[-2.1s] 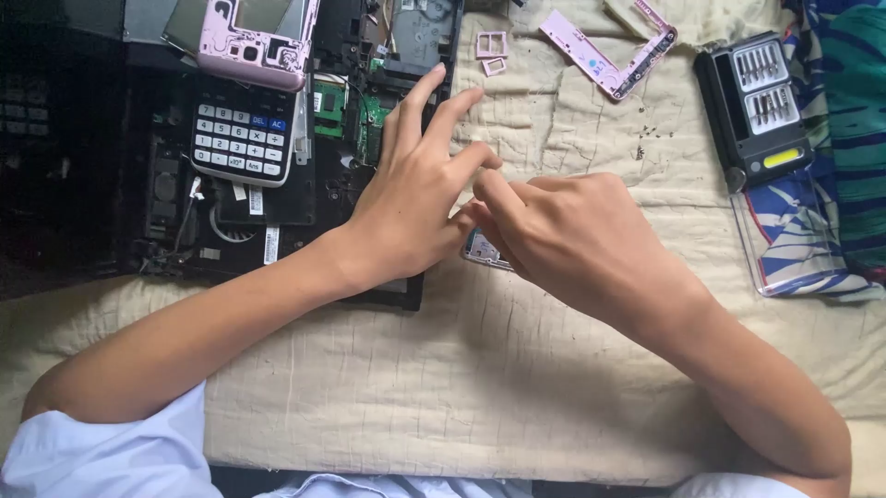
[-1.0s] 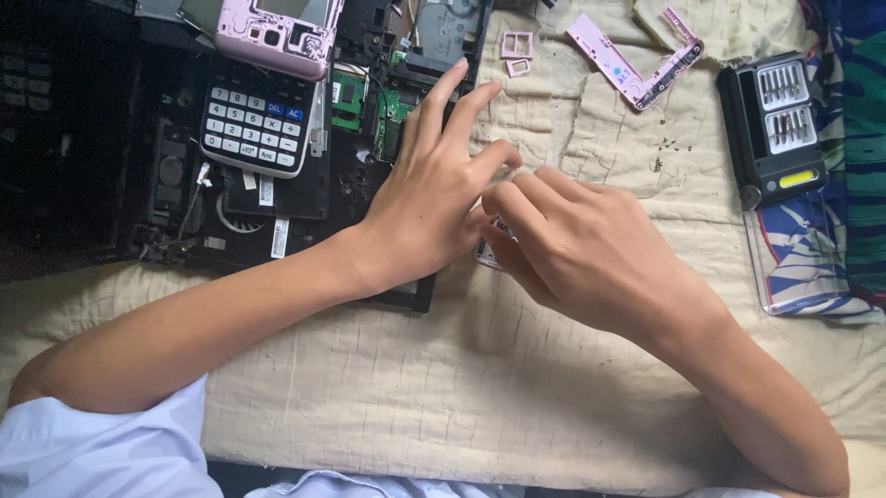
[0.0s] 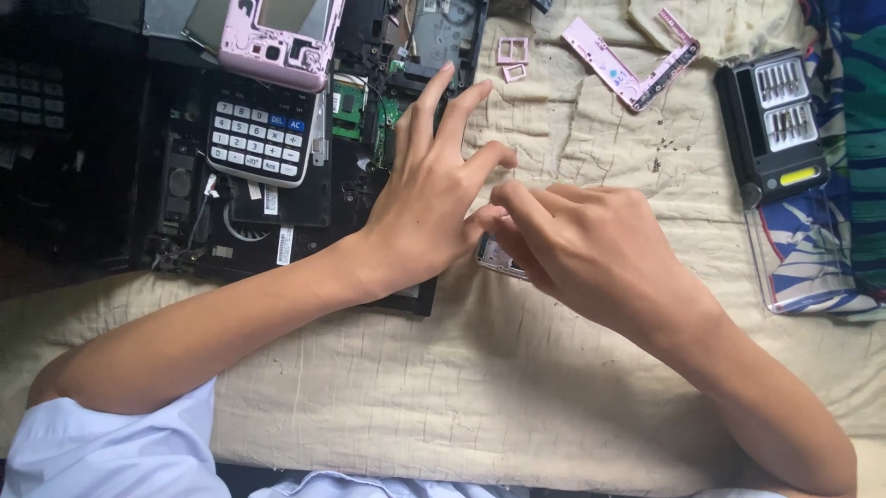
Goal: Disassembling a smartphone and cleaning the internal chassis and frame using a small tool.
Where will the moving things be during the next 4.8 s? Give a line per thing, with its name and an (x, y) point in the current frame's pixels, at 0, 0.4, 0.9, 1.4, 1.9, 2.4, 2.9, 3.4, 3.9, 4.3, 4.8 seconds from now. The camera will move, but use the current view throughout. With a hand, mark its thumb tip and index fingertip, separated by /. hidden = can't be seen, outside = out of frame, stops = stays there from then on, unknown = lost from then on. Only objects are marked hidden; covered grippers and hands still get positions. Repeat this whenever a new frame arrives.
opened smartphone with exposed battery: (497, 256) (492, 259) (493, 257) (492, 257) (496, 256) (499, 256) (496, 256) (499, 252) (631, 245) stops
left hand: (508, 209)/(499, 170) (492, 213)/(506, 158) (480, 200)/(504, 160) (478, 201)/(508, 156) (482, 204)/(510, 156) (501, 200)/(511, 158) (489, 207)/(512, 159) (497, 204)/(509, 159) (481, 208)/(512, 163) (488, 204)/(510, 166) (464, 209)/(509, 161)
right hand: (489, 223)/(510, 208) (488, 228)/(508, 221) (502, 215)/(506, 215) (490, 230)/(496, 214) (506, 222)/(517, 225) (542, 234)/(538, 247) (516, 216)/(528, 223) (519, 239)/(519, 239) (535, 241)/(529, 250) (520, 230)/(527, 242) (533, 241)/(522, 239)

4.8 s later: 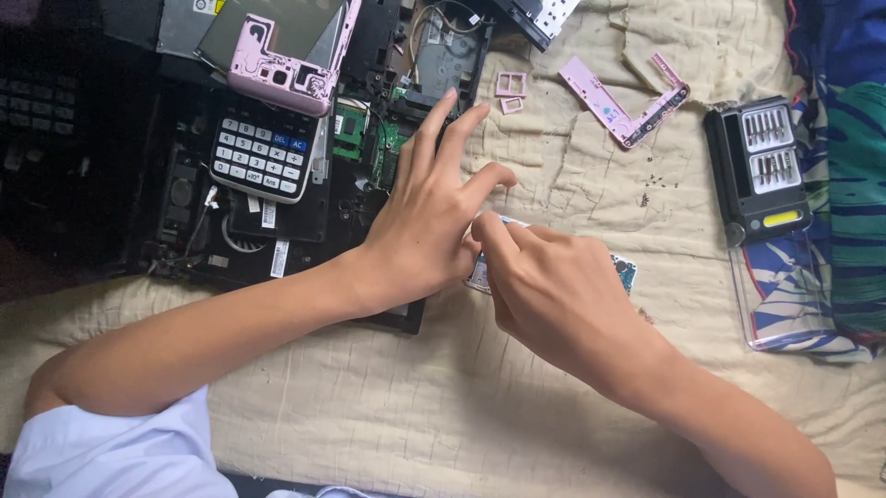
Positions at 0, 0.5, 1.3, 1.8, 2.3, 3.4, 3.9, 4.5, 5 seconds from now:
opened smartphone with exposed battery: (619, 273) (624, 280) (620, 275) (527, 284) (570, 278) (582, 290) (569, 335) (577, 279) (571, 261)
pink L-shaped phone frame piece: (619, 119) (619, 119) (619, 119) (619, 119) (619, 119) (633, 99) (682, 85) (647, 208) (605, 212)
small white screwdriver: hidden hidden hidden hidden (820, 192) (708, 144) (795, 134) (795, 223) (736, 230)
left hand: (457, 226)/(502, 183) (471, 227)/(503, 185) (457, 229)/(502, 185) (501, 232)/(509, 187) (533, 260)/(539, 215) (520, 329)/(570, 261) (575, 323)/(566, 309) (551, 260)/(581, 258) (524, 227)/(571, 231)
right hand: (521, 262)/(510, 260) (501, 236)/(513, 246) (504, 245)/(501, 246) (518, 250)/(511, 218) (832, 188)/(840, 140) (673, 94)/(667, 101) (749, 90)/(745, 39) (718, 190)/(695, 142) (664, 191)/(639, 153)

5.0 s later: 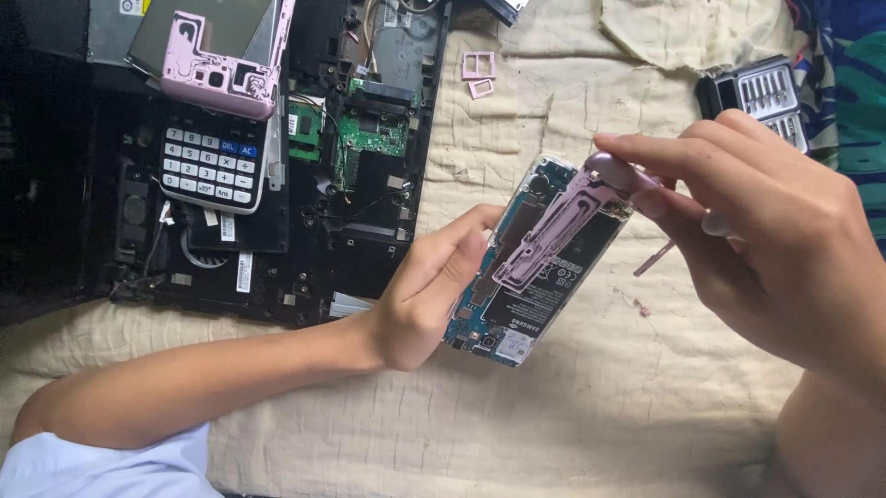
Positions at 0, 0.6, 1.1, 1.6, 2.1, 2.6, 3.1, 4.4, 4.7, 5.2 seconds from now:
pink L-shaped phone frame piece: (576, 208) (551, 218) (546, 209) (543, 214) (537, 215) (535, 216) (538, 212) (531, 218) (535, 223) (508, 211)
small white screwdriver: (717, 224) (674, 230) (666, 219) (660, 219) (647, 218) hidden hidden (670, 213) (676, 212) (679, 226)
left hand: (481, 235)/(541, 230) (501, 264)/(544, 239) (500, 260)/(543, 234) (508, 272)/(537, 227) (514, 272)/(538, 226) (504, 269)/(534, 223) (504, 272)/(533, 227) (502, 271)/(532, 229) (505, 277)/(534, 236) (481, 270)/(503, 219)
right hand: (637, 183)/(605, 142) (611, 188)/(575, 157) (604, 181)/(589, 158) (600, 191)/(585, 162) (589, 194)/(571, 163) (607, 211)/(600, 183) (632, 221)/(627, 212) (601, 211)/(592, 221) (601, 212)/(596, 224) (615, 222)/(596, 206)

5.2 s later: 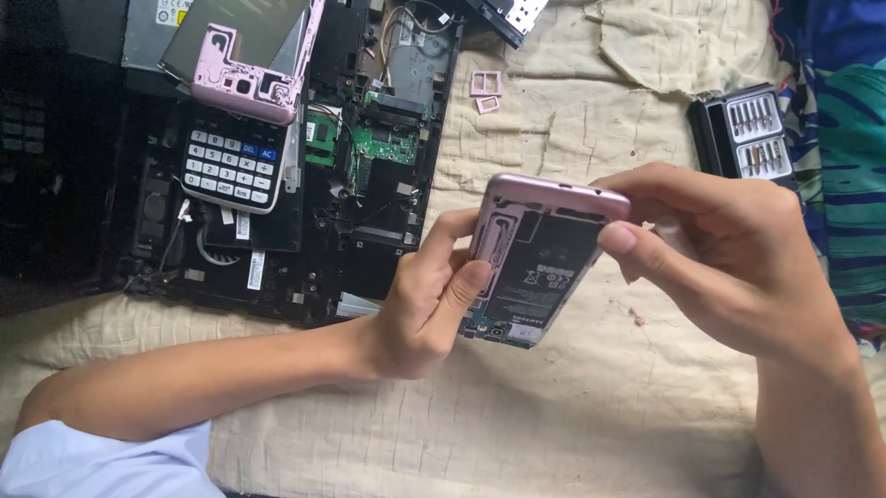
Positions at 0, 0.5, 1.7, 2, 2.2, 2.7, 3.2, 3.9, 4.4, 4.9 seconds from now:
opened smartphone with exposed battery: (541, 263) (546, 262) (534, 292) (535, 295) (535, 295) (536, 310) (556, 301) (552, 314) (546, 302) (568, 309)
pink L-shaped phone frame piece: (509, 214) (505, 240) (539, 298) (541, 301) (540, 301) (542, 316) (552, 301) (553, 319) (549, 305) (562, 310)
small white screwdriver: (667, 230) hidden hidden hidden hidden (622, 370) (668, 372) hidden hidden hidden
left hand: (483, 268)/(505, 222) (482, 270)/(501, 246) (520, 279)/(537, 288) (523, 284)/(537, 291) (521, 282)/(538, 290) (515, 286)/(540, 302) (517, 281)/(535, 292) stops
right hand: (608, 225)/(592, 211) (609, 252)/(609, 235) (552, 306)/(569, 293) (557, 310)/(574, 292) (555, 309)/(574, 293) (536, 323)/(558, 311) (580, 325)/(604, 315) (559, 336)/(599, 327) (560, 318)/(615, 341) (597, 341)/(660, 344)

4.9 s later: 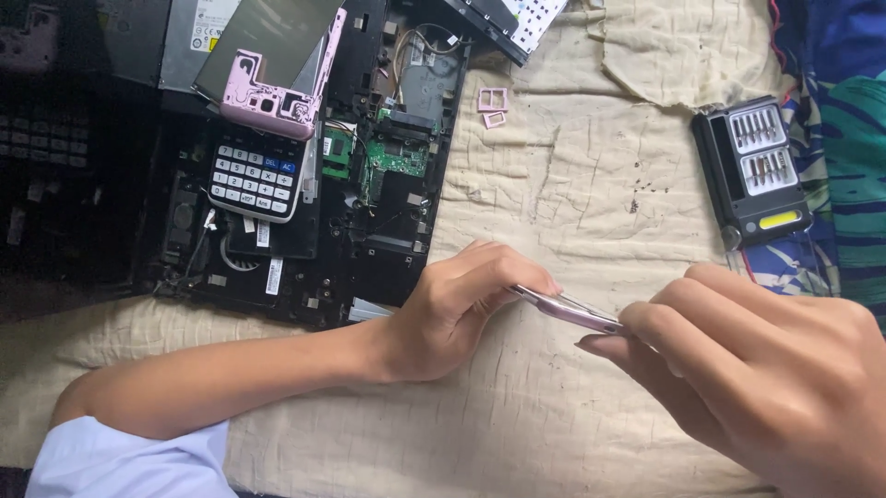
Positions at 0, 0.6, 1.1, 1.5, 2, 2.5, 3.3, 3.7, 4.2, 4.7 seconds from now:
opened smartphone with exposed battery: (570, 311) (576, 276) (586, 311) (558, 331) (579, 353) (584, 357) (578, 364) (572, 371) (570, 354) (570, 332)
pink L-shaped phone frame piece: (565, 313) (570, 266) (572, 240) (562, 262) (599, 301) (606, 310) (604, 324) (604, 334) (586, 307) (576, 283)
small white screwdriver: hidden (682, 319) (710, 316) (729, 313) (751, 310) (737, 298) (716, 334) (710, 321) (684, 300) (677, 305)
left hand: (524, 286)/(545, 294) (532, 266)/(535, 275) (545, 276)/(577, 298) (535, 304)/(540, 332) (556, 338)/(534, 353) (565, 357)/(553, 353) (560, 370)/(561, 358) (556, 378)/(548, 371) (547, 353)/(529, 358) (540, 331)/(535, 340)
right hand: (598, 341)/(661, 346) (628, 305)/(693, 324) (660, 276)/(673, 273) (754, 226)/(737, 264) (729, 285)/(707, 270) (742, 262)/(696, 256) (754, 311)/(686, 303) (762, 306)/(695, 299) (684, 277)/(666, 321) (671, 283)/(629, 315)

